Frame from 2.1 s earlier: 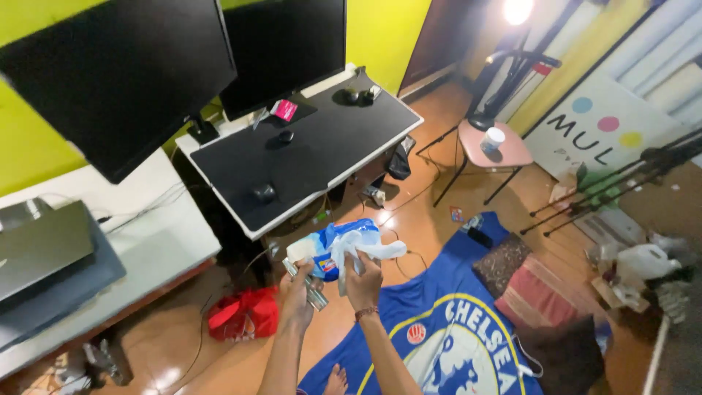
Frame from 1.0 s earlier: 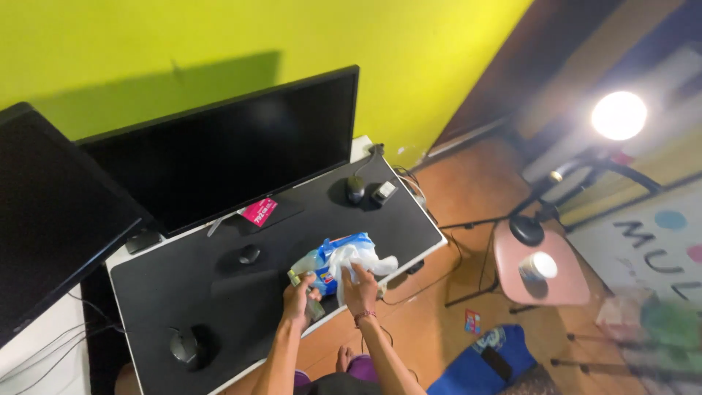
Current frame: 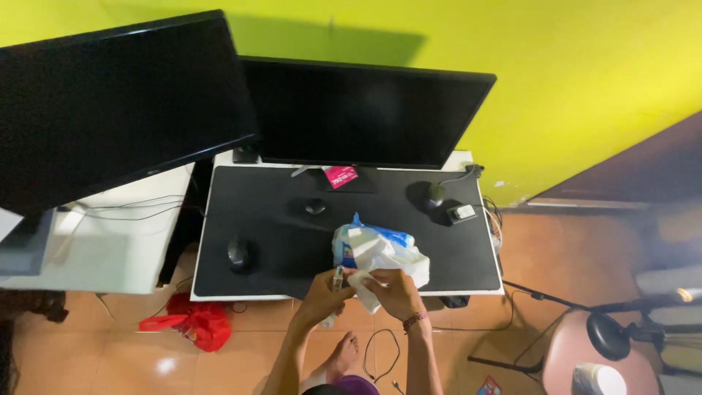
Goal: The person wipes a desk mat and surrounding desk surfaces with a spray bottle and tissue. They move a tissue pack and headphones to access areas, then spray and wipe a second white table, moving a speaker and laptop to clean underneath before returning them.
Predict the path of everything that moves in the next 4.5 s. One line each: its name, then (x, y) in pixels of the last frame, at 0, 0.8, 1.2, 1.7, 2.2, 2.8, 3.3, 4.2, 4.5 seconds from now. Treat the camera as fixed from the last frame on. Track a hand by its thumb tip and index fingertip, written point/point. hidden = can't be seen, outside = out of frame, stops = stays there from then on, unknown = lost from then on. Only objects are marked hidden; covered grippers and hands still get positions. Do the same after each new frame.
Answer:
small clear spray bottle: (335, 294) outside outside outside outside outside outside outside outside
white tissue: (365, 290) outside outside outside outside outside outside (98, 161) (106, 161)
left hand: (355, 291)/(357, 278) outside outside outside outside outside outside (33, 134)/(18, 162) (23, 126)/(13, 153)
right hand: (363, 281)/(364, 277) outside outside outside outside outside outside (90, 163)/(113, 161) (99, 162)/(120, 160)

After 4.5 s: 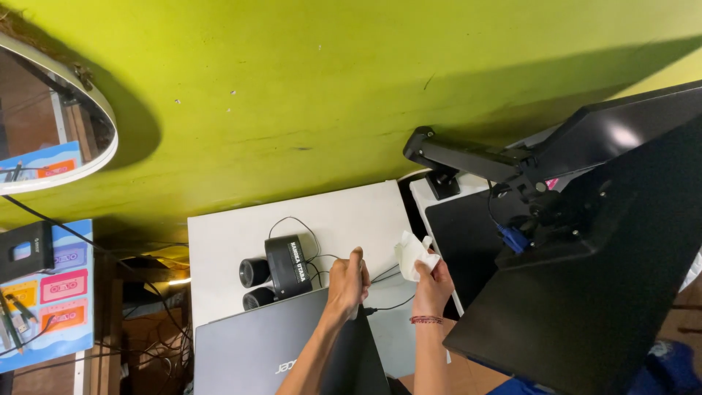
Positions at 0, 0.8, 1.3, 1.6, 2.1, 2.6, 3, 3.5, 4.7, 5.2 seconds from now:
small clear spray bottle: (356, 298) (335, 263) (339, 253) (340, 248) (342, 251) (344, 257) (341, 255) (347, 258) (350, 253) (348, 247)
white tissue: (415, 256) (398, 218) (371, 218) (370, 213) (380, 205) (382, 204) (389, 196) (381, 200) (380, 207) (376, 219)
left hand: (362, 252)/(371, 286) (340, 243)/(343, 274) (347, 240)/(343, 258) (348, 236)/(345, 252) (351, 233)/(345, 247) (353, 238)/(347, 250) (347, 230)/(342, 251) (354, 233)/(349, 251) (358, 231)/(355, 248) (351, 227)/(356, 238)
right hand: (414, 260)/(427, 250) (402, 224)/(404, 214) (362, 240)/(366, 222) (345, 241)/(360, 217) (366, 224)/(369, 208) (380, 228)/(373, 206) (382, 214)/(380, 198) (380, 208)/(388, 192) (375, 218)/(374, 203) (374, 229)/(368, 218)

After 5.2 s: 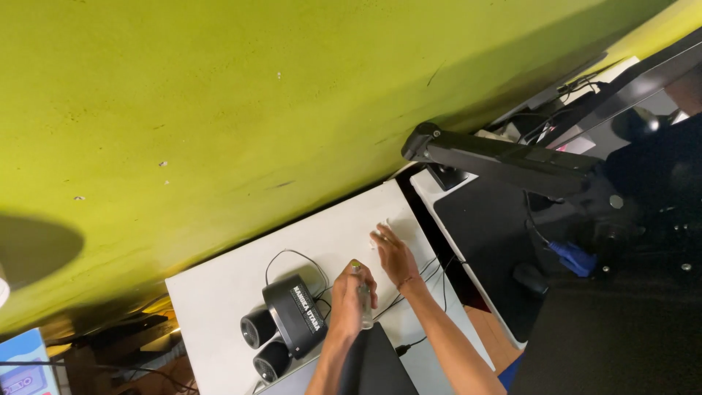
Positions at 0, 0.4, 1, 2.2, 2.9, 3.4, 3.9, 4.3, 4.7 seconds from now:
small clear spray bottle: (363, 300) (360, 254) (357, 246) stops
white tissue: (381, 233) (373, 242) (380, 232) (385, 187) (389, 182) (384, 196) (385, 200) (385, 198) (386, 184)
left hand: (361, 275)/(370, 286) (371, 246)/(369, 242) (361, 247)/(361, 238) (359, 248)/(363, 240) (365, 249)/(365, 244) stops
right hand: (381, 246)/(372, 234) (365, 249)/(361, 246) (384, 237)/(379, 233) (385, 196)/(378, 193) (387, 191)/(381, 189) (389, 199)/(382, 197) (390, 202)/(384, 198) (388, 202)/(382, 199) (391, 190)/(384, 186)

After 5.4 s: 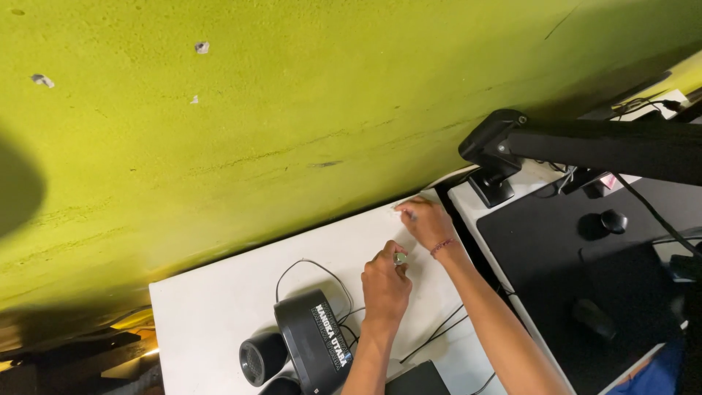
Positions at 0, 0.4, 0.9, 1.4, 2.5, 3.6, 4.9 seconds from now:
small clear spray bottle: (400, 260) (400, 260) (398, 263) (395, 274) (425, 308) (446, 330) (325, 326)
white tissue: (407, 214) (384, 214) (430, 255) (406, 273) (436, 284) (454, 233) (331, 264)
left hand: (402, 269)/(404, 261) (402, 269)/(404, 260) (401, 271)/(403, 263) (404, 282)/(404, 274) (442, 314)/(437, 300) (456, 330)/(450, 321) (302, 290)/(309, 277)
right hand: (402, 215)/(397, 213) (389, 215)/(383, 214) (426, 258)/(418, 255) (406, 280)/(403, 280) (435, 286)/(430, 283) (462, 237)/(452, 230) (334, 262)/(329, 265)

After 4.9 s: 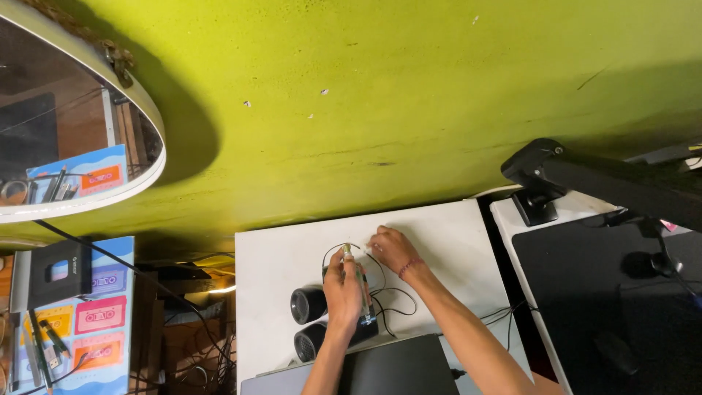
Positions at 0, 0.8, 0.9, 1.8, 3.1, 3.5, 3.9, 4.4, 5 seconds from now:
small clear spray bottle: (359, 287) (353, 289) (351, 287) (324, 265) (288, 273) (280, 278) (272, 281) (277, 283) (301, 291)
white tissue: (371, 247) (372, 254) (372, 254) (369, 252) hidden hidden (354, 258) (330, 234) (385, 234)
left hand: (347, 257)/(353, 249) (366, 278)/(360, 249) (361, 274)/(354, 247) (332, 266)/(324, 246) (298, 271)/(284, 248) (292, 277)/(278, 253) (284, 282)/(269, 257) (289, 284)/(275, 258) (310, 299)/(304, 269)
right hand: (374, 246)/(369, 248) (373, 247)/(377, 257) (373, 256)/(378, 264) (368, 250)/(367, 254) (340, 259)/(335, 264) (336, 259)/(332, 265) (361, 255)/(357, 260) (331, 233)/(325, 233) (385, 235)/(380, 235)

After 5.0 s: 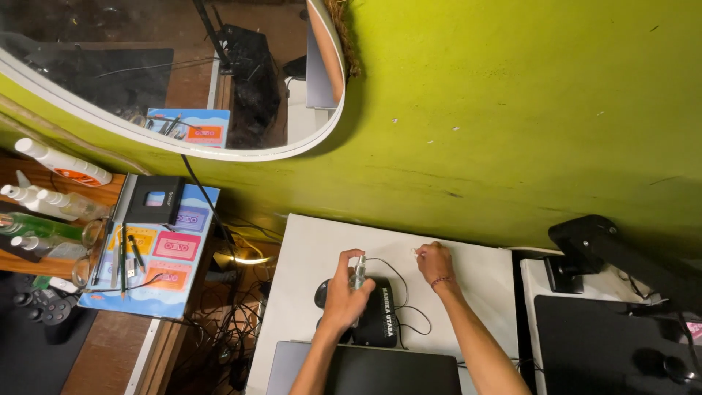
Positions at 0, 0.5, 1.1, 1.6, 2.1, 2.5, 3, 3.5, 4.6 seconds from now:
small clear spray bottle: (359, 276) (291, 286) (244, 315) (255, 305) (258, 303) (264, 306) (243, 323) (228, 356) outside
white tissue: (421, 253) (353, 243) (308, 229) (293, 220) (297, 238) (275, 258) (291, 263) (267, 296) outside
left hand: (366, 285)/(365, 259) (298, 288)/(292, 269) (255, 322)/(255, 298) (265, 310)/(265, 283) (269, 310)/(269, 280) (274, 313)/(274, 283) (255, 328)/(253, 299) (242, 363)/(235, 328) outside
right hand: (420, 255)/(416, 253) (357, 242)/(349, 245) (311, 231)/(304, 232) (303, 226)/(294, 229) (303, 241)/(294, 240) (284, 256)/(275, 258) (298, 263)/(297, 269) (264, 304)/(261, 300) outside

